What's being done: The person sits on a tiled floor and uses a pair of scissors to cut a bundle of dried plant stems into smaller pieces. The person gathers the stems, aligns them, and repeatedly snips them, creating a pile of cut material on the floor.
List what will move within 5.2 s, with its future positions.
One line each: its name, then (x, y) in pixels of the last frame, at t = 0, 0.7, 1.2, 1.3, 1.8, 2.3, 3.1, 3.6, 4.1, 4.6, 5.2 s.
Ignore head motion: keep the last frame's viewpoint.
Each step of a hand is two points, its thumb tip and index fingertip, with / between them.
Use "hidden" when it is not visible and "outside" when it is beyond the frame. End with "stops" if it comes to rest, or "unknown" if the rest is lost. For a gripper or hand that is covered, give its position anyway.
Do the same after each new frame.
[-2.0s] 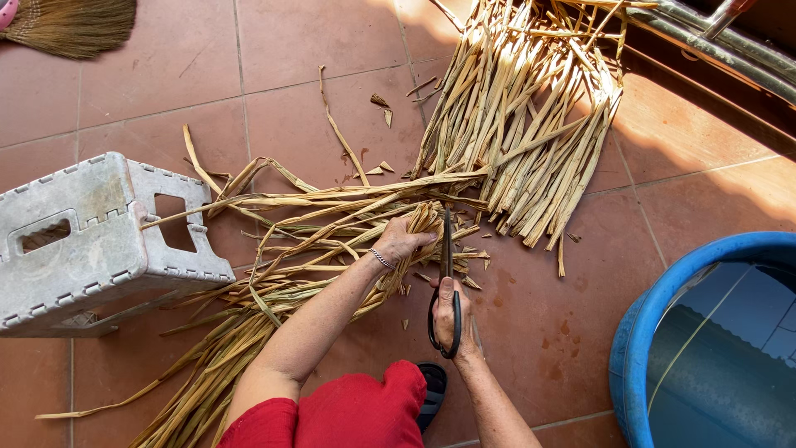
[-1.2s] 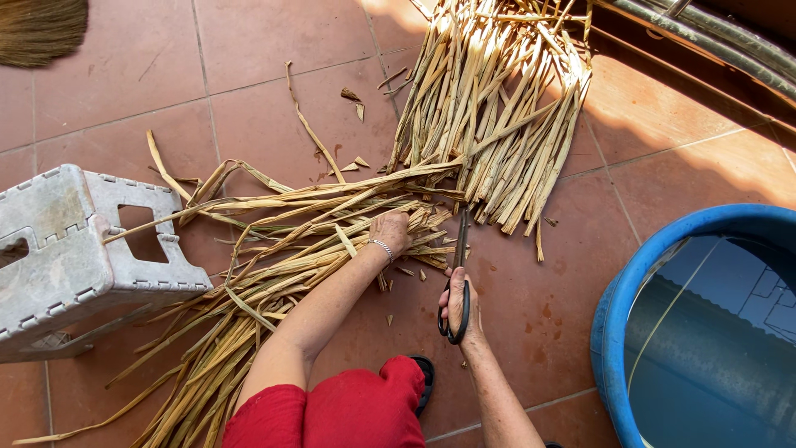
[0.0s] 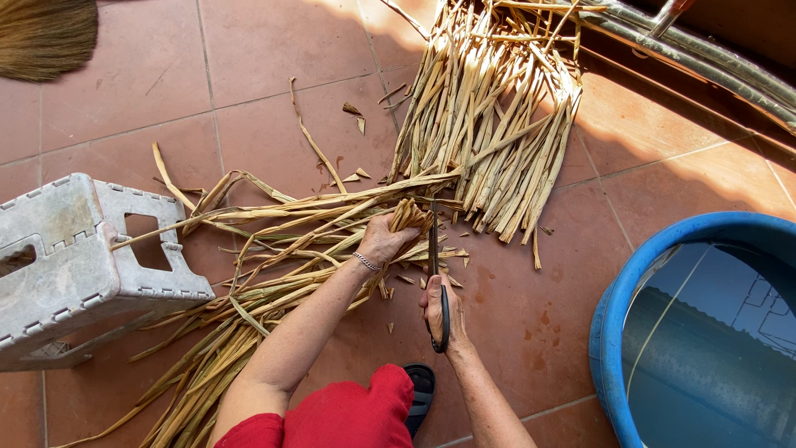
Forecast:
black-handled scissors: (435, 276) (440, 279) (469, 279) (466, 282) (431, 283) (429, 281) (480, 281) (447, 278) (442, 279) (466, 276) (481, 286)
thick bundle of dried stems: (354, 268) (356, 271) (343, 272) (340, 271) (365, 274) (367, 272) (352, 281) (368, 276) (374, 274) (359, 257) (356, 279)
left hand: (418, 232)/(420, 220) (419, 240)/(421, 228) (405, 250)/(401, 239) (401, 250)/(398, 241) (411, 236)/(411, 221) (413, 236)/(408, 220) (419, 271)/(417, 255) (417, 247)/(418, 231) (427, 241)/(428, 225) (404, 211)/(402, 198) (428, 262)/(421, 255)
right hand: (436, 278)/(425, 273) (444, 276)/(424, 284) (476, 275)/(455, 277) (471, 278)/(451, 280) (428, 284)/(423, 284) (424, 282)/(427, 279) (486, 277)/(466, 280) (447, 277)/(444, 269) (436, 281)/(437, 278) (467, 272)/(451, 275) (487, 282)/(466, 285)

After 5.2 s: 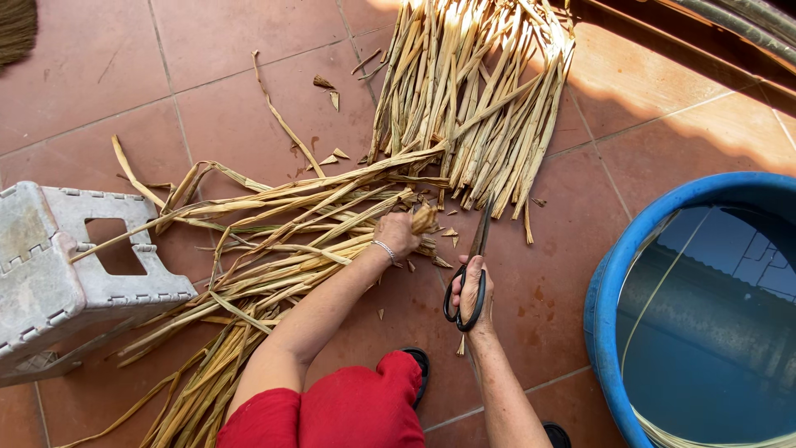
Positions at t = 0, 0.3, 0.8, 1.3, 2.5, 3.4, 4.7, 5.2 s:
black-handled scissors: (474, 261) (438, 256) (433, 255) (444, 253) (428, 253) (454, 269) (471, 221) (486, 203)
thick bundle of dried stems: (348, 261) (370, 252) (373, 249) (353, 252) (372, 248) (359, 246) (132, 176) outside
left hand: (420, 238)/(413, 231) (417, 207)/(418, 198) (410, 211)/(412, 203) (390, 202)/(390, 192) (407, 206)/(406, 193) (388, 191)/(390, 181) outside unknown
right hand: (480, 257)/(459, 261) (442, 254)/(428, 248) (435, 256)/(422, 246) (452, 251)/(429, 252) (427, 255)/(420, 250) (451, 259)/(455, 279) (475, 207)/(456, 222) (495, 187)/(471, 201)

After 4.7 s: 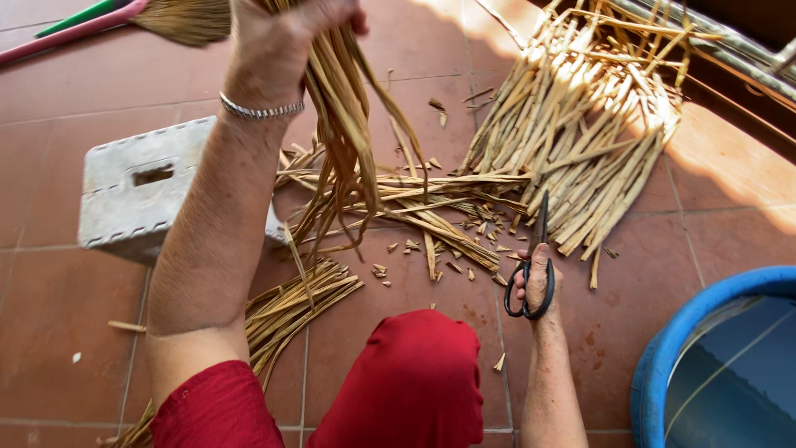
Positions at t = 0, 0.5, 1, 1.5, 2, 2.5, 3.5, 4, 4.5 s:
black-handled scissors: (535, 258) (554, 244) (555, 244) (563, 250) (554, 251) (554, 263) (544, 282) (586, 276) (605, 276)
thick bundle of dried stems: (336, 106) (114, 216) outside (267, 365) (257, 351) stops
bundle of long dried stems: (404, 197) (404, 197) (404, 197) (404, 197) (404, 197) (404, 197) (396, 205) (409, 117) (447, 215)
right hand: (543, 244)/(518, 256) (568, 230)/(538, 240) (569, 227)/(542, 238) (574, 234)/(552, 249) (561, 236)/(540, 253) (561, 248)/(539, 261) (546, 274)/(530, 283) (603, 262)/(572, 265) (625, 266)/(594, 264)

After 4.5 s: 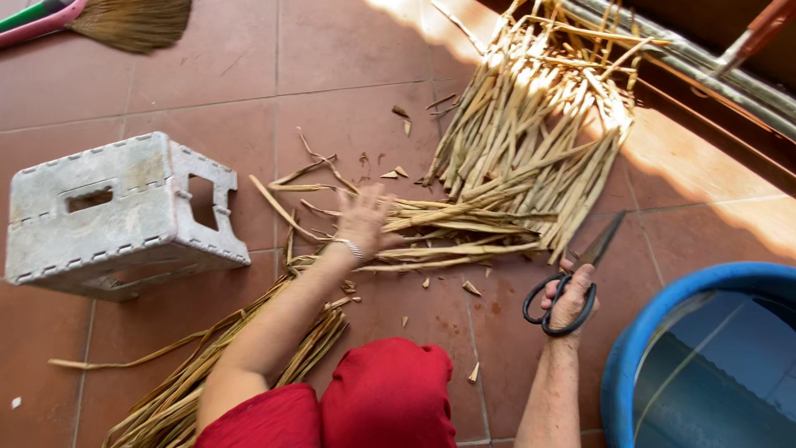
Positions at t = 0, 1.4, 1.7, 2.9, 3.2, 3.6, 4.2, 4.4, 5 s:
black-handled scissors: (572, 276) (537, 267) (530, 258) (502, 288) (493, 286) (531, 298) (536, 312) (548, 304) (580, 279)
white plastic step stool: (122, 217) (17, 299) outside hidden hidden hidden hidden hidden hidden
bundle of long dried stems: (417, 227) (417, 227) (417, 227) (417, 227) (417, 227) (417, 227) (412, 260) (419, 246) (535, 208)
left hand: (400, 241)/(394, 189) (31, 215)/outside outside (313, 234)/(277, 204) (310, 293)/(286, 257) (344, 343)/(339, 298) (424, 290)/(421, 259) (434, 262)/(432, 248) (475, 241)/(484, 204)
right hand: (590, 266)/(561, 264) (535, 258)/(521, 264) (532, 249)/(515, 254) (504, 279)/(486, 281) (497, 280)/(479, 281) (532, 291)/(515, 291) (538, 306)/(521, 305) (550, 296)/(531, 294) (602, 284)/(559, 256)

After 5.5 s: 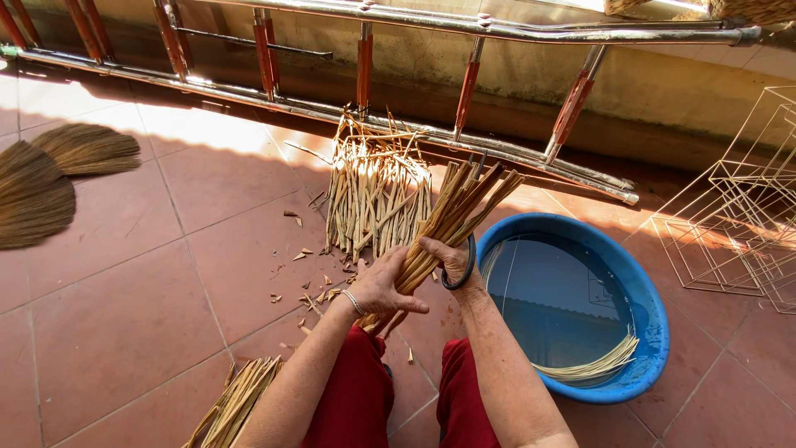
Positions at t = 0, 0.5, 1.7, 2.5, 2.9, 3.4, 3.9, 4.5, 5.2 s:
black-handled scissors: (466, 236) (465, 246) (443, 254) (467, 250) (432, 270) (425, 258) (437, 262) stops
bundle of long dried stems: (433, 243) (433, 253) (424, 274) (439, 266) (413, 270) (395, 271) (386, 271) stops
left hand: (419, 310)/(404, 241) (425, 270)/(421, 237) (371, 218)/(378, 216) (413, 291)/(417, 254) (431, 267)/(428, 259) (407, 249)/(405, 245) (397, 245)/(396, 254) (397, 250)/(396, 256) (396, 252)/(397, 257)
right hand: (424, 240)/(424, 235) (424, 253)/(423, 243) (408, 276)/(408, 265) (432, 258)/(432, 246) (400, 278)/(413, 254) (409, 261)/(414, 249) (450, 260)/(423, 249) (442, 264)/(426, 254) (441, 264)/(419, 261)

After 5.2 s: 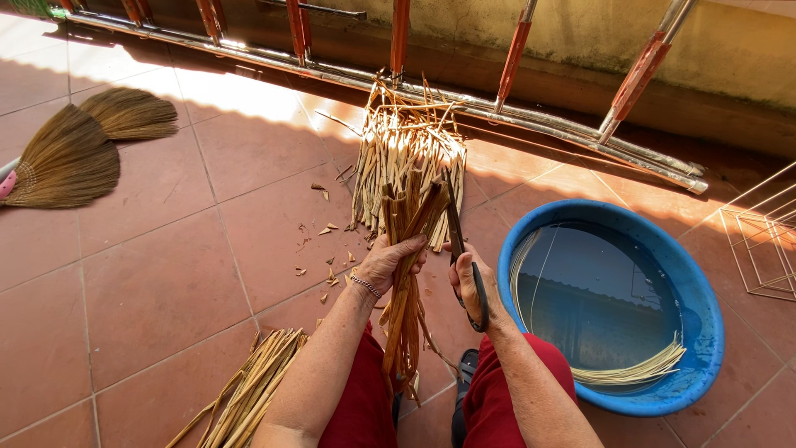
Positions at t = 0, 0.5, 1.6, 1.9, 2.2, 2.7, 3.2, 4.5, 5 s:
black-handled scissors: (461, 253) (478, 249) (468, 271) (466, 274) (468, 272) (460, 273) stops
right hand: (468, 252)/(446, 245) (489, 247)/(462, 253) (472, 268)/(459, 264) (471, 272)/(457, 262) (474, 270)/(459, 272) (467, 272)/(449, 270) (460, 275)/(446, 277) (460, 275)/(444, 276) (467, 272)/(441, 278)

